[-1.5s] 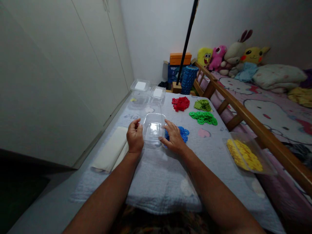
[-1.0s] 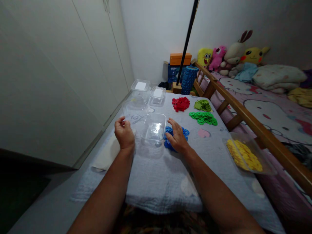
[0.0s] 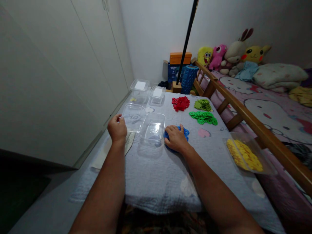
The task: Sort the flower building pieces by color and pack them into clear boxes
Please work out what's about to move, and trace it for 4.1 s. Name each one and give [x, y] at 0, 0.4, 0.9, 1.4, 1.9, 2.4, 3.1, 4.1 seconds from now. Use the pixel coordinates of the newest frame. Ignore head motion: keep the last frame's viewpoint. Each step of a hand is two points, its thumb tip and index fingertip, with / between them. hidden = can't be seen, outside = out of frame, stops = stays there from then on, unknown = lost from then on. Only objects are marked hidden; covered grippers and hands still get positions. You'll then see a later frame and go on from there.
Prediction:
clear plastic lid: [133, 116] [137, 122] stops
left hand: [122, 118]/[122, 115] [131, 119]/[130, 116] [135, 120]/[133, 115] [154, 144]/[152, 139] [155, 133]/[152, 127] [146, 123]/[147, 118] [143, 132]/[145, 130] [150, 127]/[147, 122]
right hand: [166, 138]/[163, 132] [163, 141]/[163, 134] [172, 140]/[167, 134] [167, 143]/[165, 135] [170, 155]/[169, 139] [173, 145]/[172, 137] [175, 143]/[177, 132] [181, 140]/[181, 134]

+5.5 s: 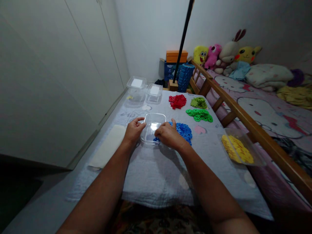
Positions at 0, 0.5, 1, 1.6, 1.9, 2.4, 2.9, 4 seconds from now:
blue flower piece: hidden hidden [183, 128] [183, 127] [167, 128] [155, 139] stops
right hand: [158, 134]/[155, 138] [188, 125]/[186, 122] [185, 127]/[184, 127] [186, 124]/[185, 125] [170, 126]/[168, 125] [157, 135]/[154, 137] [178, 123]/[174, 122] [160, 131]/[159, 132]

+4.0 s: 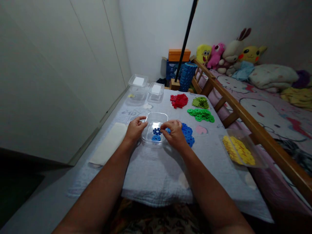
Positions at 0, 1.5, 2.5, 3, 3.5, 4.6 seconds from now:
blue flower piece: [157, 131] [152, 138] stops
blue flower piece: hidden [179, 129] [156, 135] [158, 138] [158, 138] hidden
blue flower piece: hidden hidden hidden hidden [171, 128] [158, 133]
right hand: [161, 130]/[160, 130] [180, 129]/[178, 130] [160, 134]/[157, 134] [170, 125]/[166, 124] [168, 132]/[167, 127] [162, 130]/[159, 131]

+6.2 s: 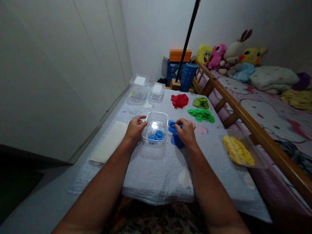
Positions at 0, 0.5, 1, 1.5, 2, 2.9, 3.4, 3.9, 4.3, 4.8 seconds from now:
blue flower piece: [174, 127] [158, 131] [157, 135] [157, 135] [157, 135] hidden hidden hidden hidden hidden
blue flower piece: hidden hidden hidden [184, 127] [183, 127] [158, 134] stops
blue flower piece: hidden hidden hidden hidden hidden hidden hidden [174, 128] [175, 127] [172, 122]
right hand: [176, 125]/[175, 126] [163, 129]/[159, 130] [160, 131]/[156, 133] [186, 126]/[184, 121] [186, 126]/[183, 125] [161, 134]/[159, 135] [176, 125]/[173, 123] [173, 129]/[173, 126] [177, 127]/[176, 126] [177, 121]/[176, 122]

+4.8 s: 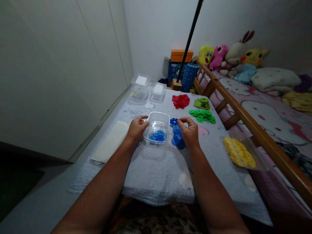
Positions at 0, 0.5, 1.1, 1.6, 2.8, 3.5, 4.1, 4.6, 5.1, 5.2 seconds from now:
blue flower piece: [174, 122] [159, 135] [159, 135] [159, 135] hidden hidden hidden hidden hidden hidden
blue flower piece: hidden hidden hidden [176, 131] [157, 134] [158, 128] stops
blue flower piece: hidden hidden hidden hidden hidden hidden [177, 135] [177, 131] [174, 125] [170, 127]
right hand: [178, 121]/[177, 123] [162, 132]/[159, 133] [179, 126]/[177, 124] [177, 130]/[176, 129] [161, 132]/[158, 132] [179, 128]/[177, 127] [174, 142]/[175, 134] [178, 131]/[176, 129] [177, 124]/[176, 125] [173, 125]/[172, 126]

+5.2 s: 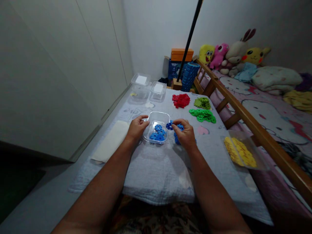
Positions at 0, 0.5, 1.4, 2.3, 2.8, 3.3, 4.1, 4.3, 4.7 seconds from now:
blue flower piece: [170, 126] [161, 135] [161, 132] [161, 132] [161, 132] [161, 132] hidden hidden hidden
blue flower piece: hidden hidden [179, 134] [180, 133] [181, 131] [181, 130] [160, 131] stops
right hand: [173, 125]/[172, 125] [162, 132]/[160, 132] [176, 139]/[177, 133] [180, 133]/[180, 131] [182, 128]/[182, 128] [185, 129]/[181, 127] [163, 132]/[161, 132] [163, 132]/[160, 132] [173, 126]/[170, 125]

